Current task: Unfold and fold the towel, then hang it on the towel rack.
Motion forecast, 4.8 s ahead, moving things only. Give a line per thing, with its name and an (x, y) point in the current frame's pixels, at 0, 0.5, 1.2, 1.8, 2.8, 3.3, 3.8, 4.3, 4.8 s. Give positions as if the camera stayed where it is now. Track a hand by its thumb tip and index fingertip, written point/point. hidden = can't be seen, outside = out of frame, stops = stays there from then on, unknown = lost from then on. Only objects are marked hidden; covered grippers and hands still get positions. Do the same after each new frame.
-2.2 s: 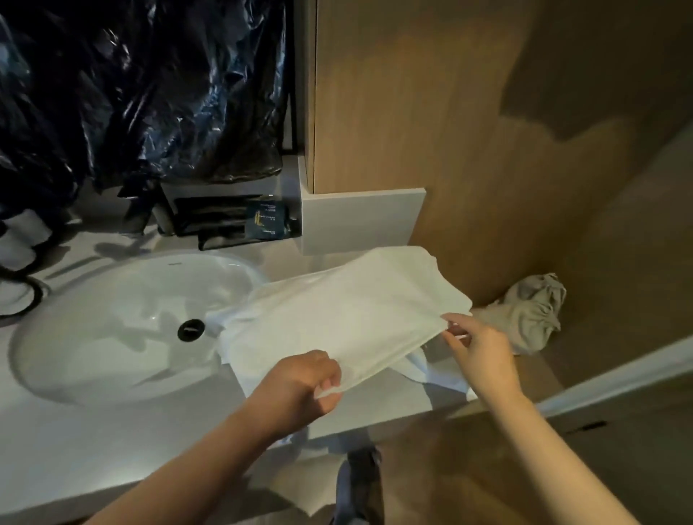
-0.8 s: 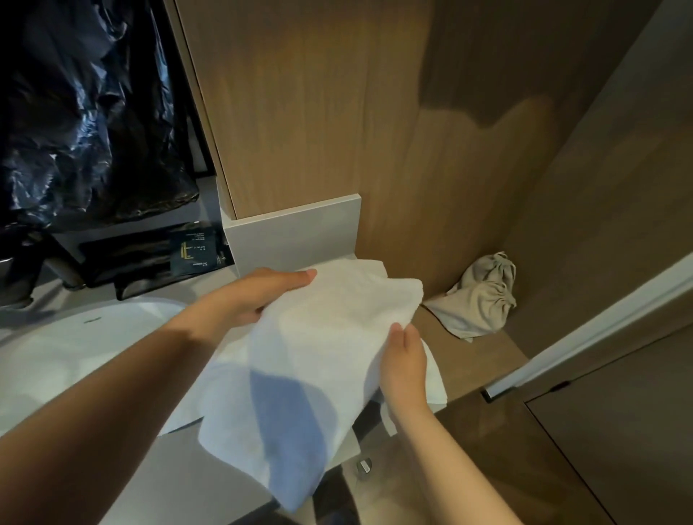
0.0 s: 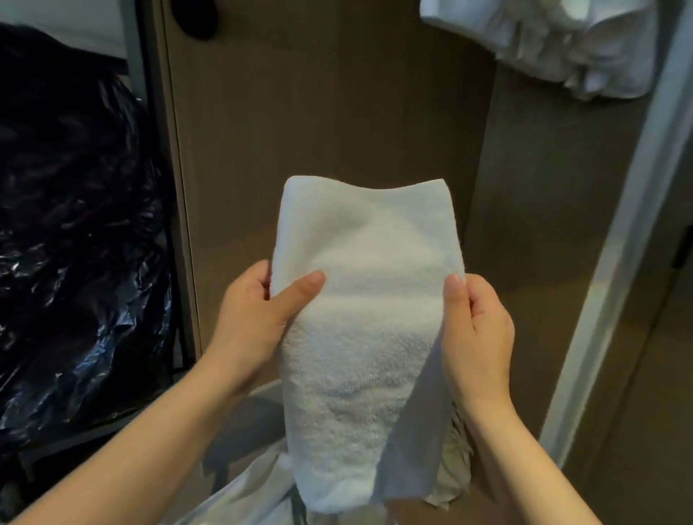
white terry hand towel: (366, 341) (432, 236) (471, 16) outside outside outside outside outside outside
left hand: (320, 277)/(308, 268) (384, 101)/(365, 101) outside outside outside outside outside outside outside
right hand: (456, 278)/(448, 317) (546, 151)/(520, 195) outside outside outside outside outside outside outside

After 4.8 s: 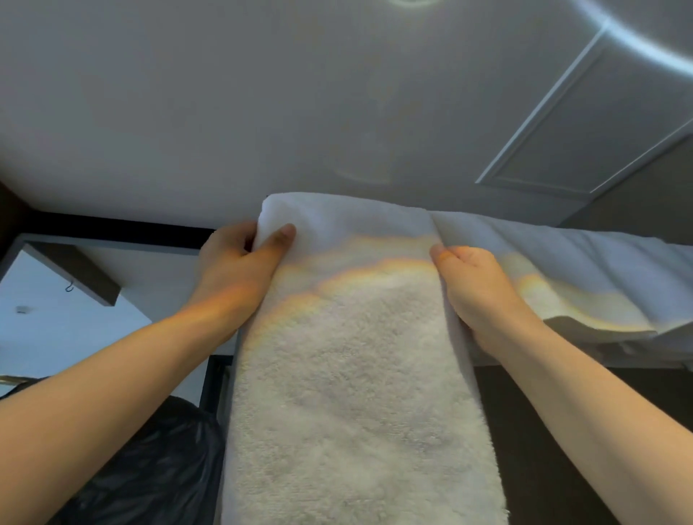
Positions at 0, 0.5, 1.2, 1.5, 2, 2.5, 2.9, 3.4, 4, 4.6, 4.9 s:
white terry hand towel: (357, 363) (356, 302) (351, 304) (356, 297) (352, 271) (351, 275) (343, 277) (345, 279) (354, 283) (355, 284) (361, 282)
left hand: (284, 221)/(267, 263) (298, 176)/(283, 185) (306, 243)/(297, 255) (290, 234)/(280, 266) (299, 206)/(275, 218) (299, 286)/(310, 309) (294, 296)/(295, 323) (293, 315)/(290, 338) (308, 327)/(277, 314) (304, 374)/(295, 375) outside
right hand: (431, 246)/(437, 277) (420, 199)/(418, 203) (413, 245)/(438, 236) (422, 272)/(414, 291) (416, 239)/(432, 257) (423, 293)/(410, 316) (410, 305)/(418, 334) (408, 315)/(408, 342) (422, 321)/(436, 348) (423, 372)/(431, 382) (416, 520)/(422, 509)

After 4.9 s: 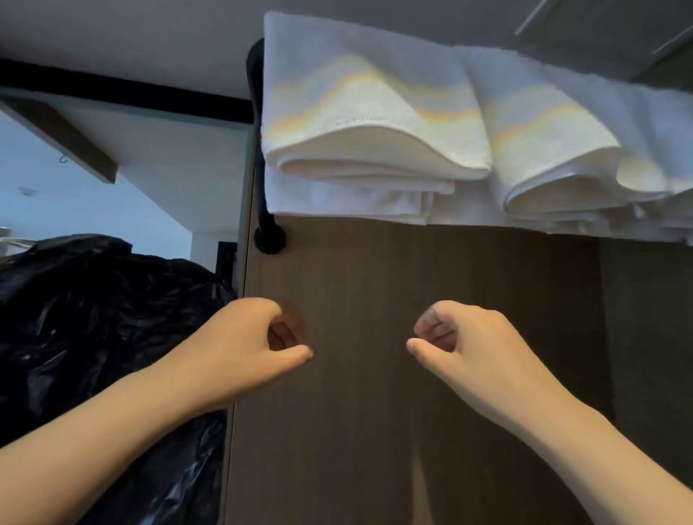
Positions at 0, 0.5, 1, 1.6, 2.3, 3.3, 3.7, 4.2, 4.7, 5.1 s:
left hand: (317, 348)/(305, 351) outside outside outside outside outside outside outside outside outside
right hand: (403, 337)/(409, 331) outside outside outside outside outside outside outside outside outside

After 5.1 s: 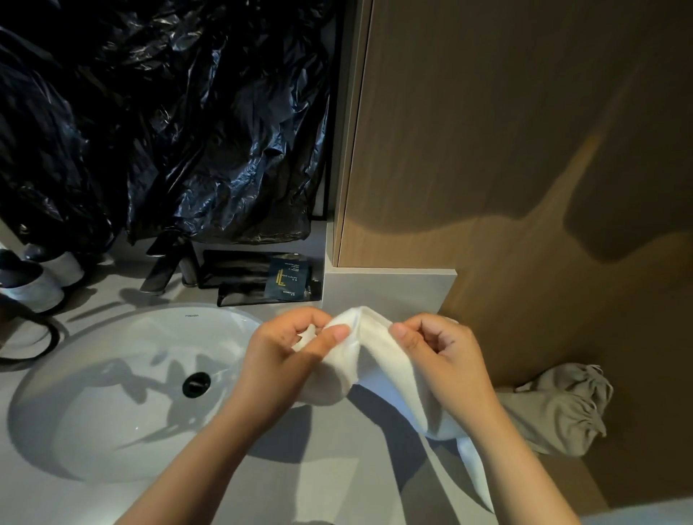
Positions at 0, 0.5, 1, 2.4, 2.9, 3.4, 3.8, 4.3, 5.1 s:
white towel with ribbed hem: (374, 359) (348, 350) (371, 374) (383, 417) (377, 396) (368, 365) (381, 345) (403, 338) (406, 337)
left hand: (340, 329)/(338, 343) (278, 309)/(280, 305) (384, 348)/(388, 329) (411, 353)/(406, 349) (374, 315)/(372, 337) (356, 280)/(356, 305) (368, 259)/(368, 274) (392, 257)/(389, 267) (399, 259)/(394, 269)
right hand: (392, 327)/(391, 345) (417, 347)/(414, 355) (399, 339)/(394, 342) (408, 322)/(406, 335) (422, 361)/(421, 343) (460, 382)/(461, 376) (498, 407)/(498, 403) (544, 423)/(548, 410) (531, 427)/(521, 399)

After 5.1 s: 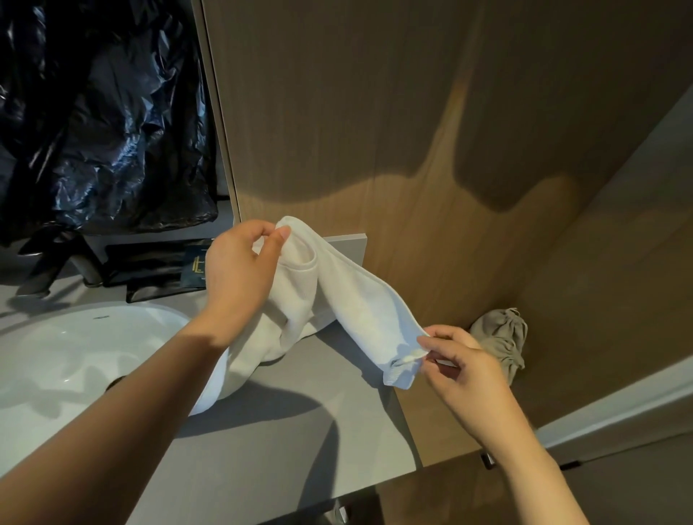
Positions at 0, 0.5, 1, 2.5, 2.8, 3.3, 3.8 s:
white towel with ribbed hem: (309, 301) (314, 299) (334, 339) (294, 378) (292, 374) (263, 284) (234, 250)
left hand: (279, 222)/(281, 235) (295, 217)/(287, 224) (315, 194)/(300, 177) (285, 289)/(297, 276) (275, 282)/(291, 277) (241, 116)/(259, 120) (169, 29)/(195, 50)
right hand: (419, 362)/(410, 340) (422, 314)/(419, 321) (401, 250)/(393, 258) (304, 265)/(297, 273) (294, 261)/(295, 275) (285, 135)/(298, 188) (282, 146)/(296, 167)

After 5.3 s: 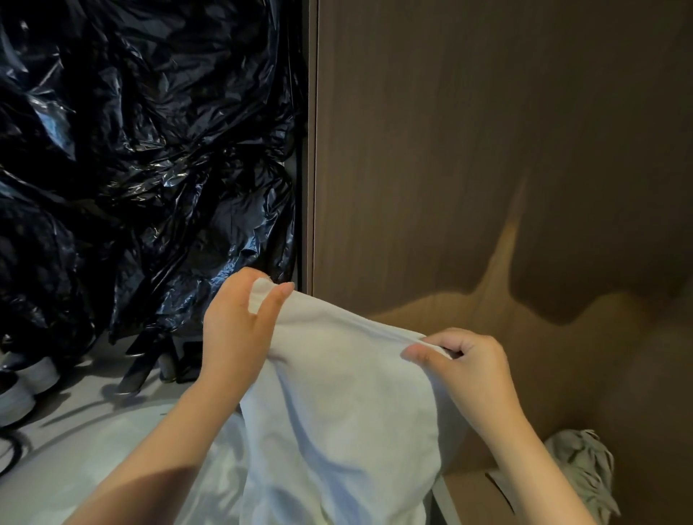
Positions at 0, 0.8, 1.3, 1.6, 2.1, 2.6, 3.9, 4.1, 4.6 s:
white towel with ribbed hem: (346, 411) (343, 458) (347, 457) (345, 453) (360, 402) (374, 407) (373, 458) (376, 457) (375, 469)
left hand: (287, 280)/(274, 294) (356, 364)/(358, 374) (314, 349)/(312, 357) (315, 349)/(314, 355) (340, 322)/(322, 317) (339, 331)/(291, 333) (337, 356)/(327, 365) (333, 366)/(319, 371) (328, 369)/(318, 368)
right hand: (401, 345)/(408, 351) (382, 378)/(376, 376) (423, 401)/(420, 399) (419, 417)/(418, 395) (468, 296)/(467, 297) (468, 293)/(469, 300) (479, 349)/(487, 390) (489, 343)/(484, 357) (457, 378)/(481, 389)

